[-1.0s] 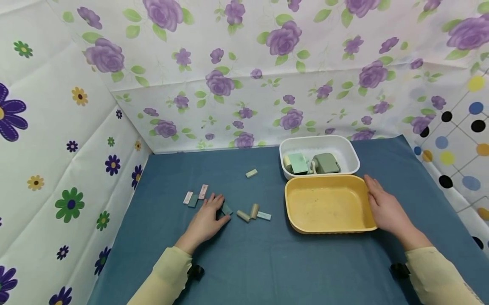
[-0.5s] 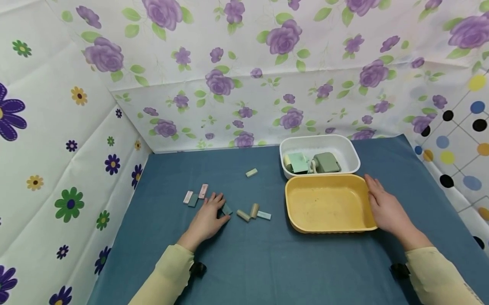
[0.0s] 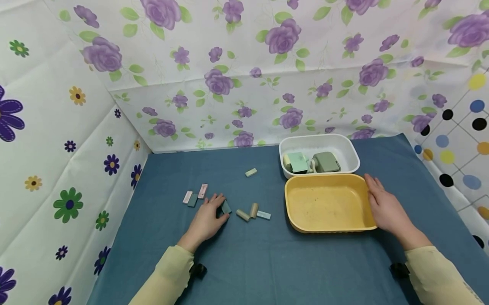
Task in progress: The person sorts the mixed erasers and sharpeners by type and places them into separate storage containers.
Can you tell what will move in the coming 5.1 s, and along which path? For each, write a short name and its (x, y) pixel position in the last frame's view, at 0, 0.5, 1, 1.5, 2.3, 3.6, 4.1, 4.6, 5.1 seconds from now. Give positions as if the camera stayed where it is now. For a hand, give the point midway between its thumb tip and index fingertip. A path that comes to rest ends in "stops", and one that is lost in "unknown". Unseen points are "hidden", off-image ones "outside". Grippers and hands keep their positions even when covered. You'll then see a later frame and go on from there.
blue-gray rectangular eraser: (226, 207) (226, 203) (228, 198) (233, 197) (236, 195) (274, 195) (292, 199) (300, 197) (307, 196)
left hand: (225, 204) (226, 200) (228, 195) (232, 193) (235, 192) (273, 192) (290, 195) (298, 194) (304, 192)

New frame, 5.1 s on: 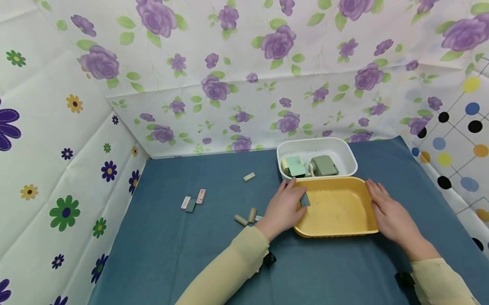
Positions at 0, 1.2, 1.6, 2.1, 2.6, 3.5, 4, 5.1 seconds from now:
left hand: (302, 196) (291, 203) (292, 202) (300, 198) (293, 200) (251, 212) (244, 217) (243, 215)

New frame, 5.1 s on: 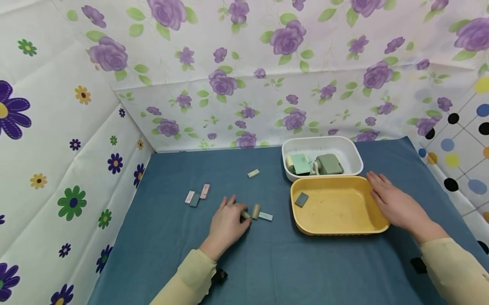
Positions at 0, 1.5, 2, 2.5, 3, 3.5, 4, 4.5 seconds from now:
gray-green eraser: (245, 214) (268, 208) (287, 207) (301, 204) (306, 200) (320, 205) (314, 208) (312, 208)
left hand: (246, 211) (270, 207) (287, 205) (302, 202) (306, 197) (318, 202) (307, 205) (302, 204)

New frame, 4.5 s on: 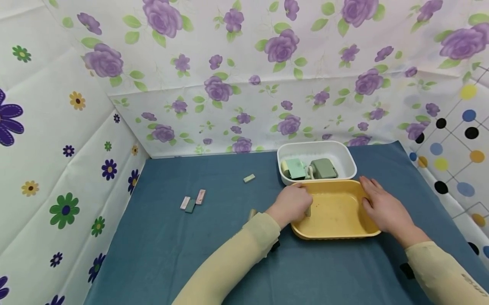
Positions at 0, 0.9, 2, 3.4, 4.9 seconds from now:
left hand: (297, 208) (300, 207) (271, 210) (253, 214) (251, 214)

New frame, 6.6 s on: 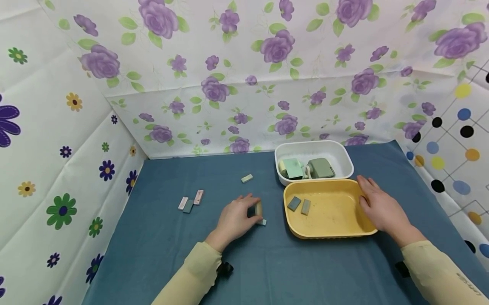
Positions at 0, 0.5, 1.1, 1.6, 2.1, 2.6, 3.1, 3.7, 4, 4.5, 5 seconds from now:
tan eraser: (258, 209) (269, 207) (281, 205) (289, 207) (299, 208) (307, 210) (310, 208) (314, 205) hidden hidden hidden
left hand: (259, 207) (269, 204) (280, 202) (290, 204) (299, 207) (306, 208) (310, 206) stops

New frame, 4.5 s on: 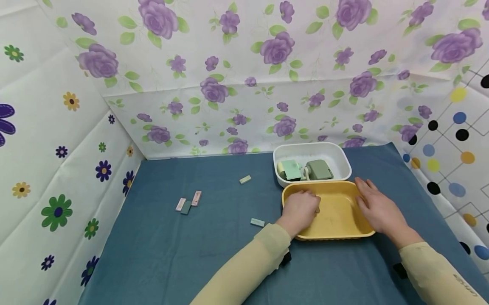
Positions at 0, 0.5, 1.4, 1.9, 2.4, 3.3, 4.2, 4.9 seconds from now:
left hand: (310, 207) (310, 204) (319, 202) (324, 203) (309, 211) (273, 218) (260, 221) (258, 222)

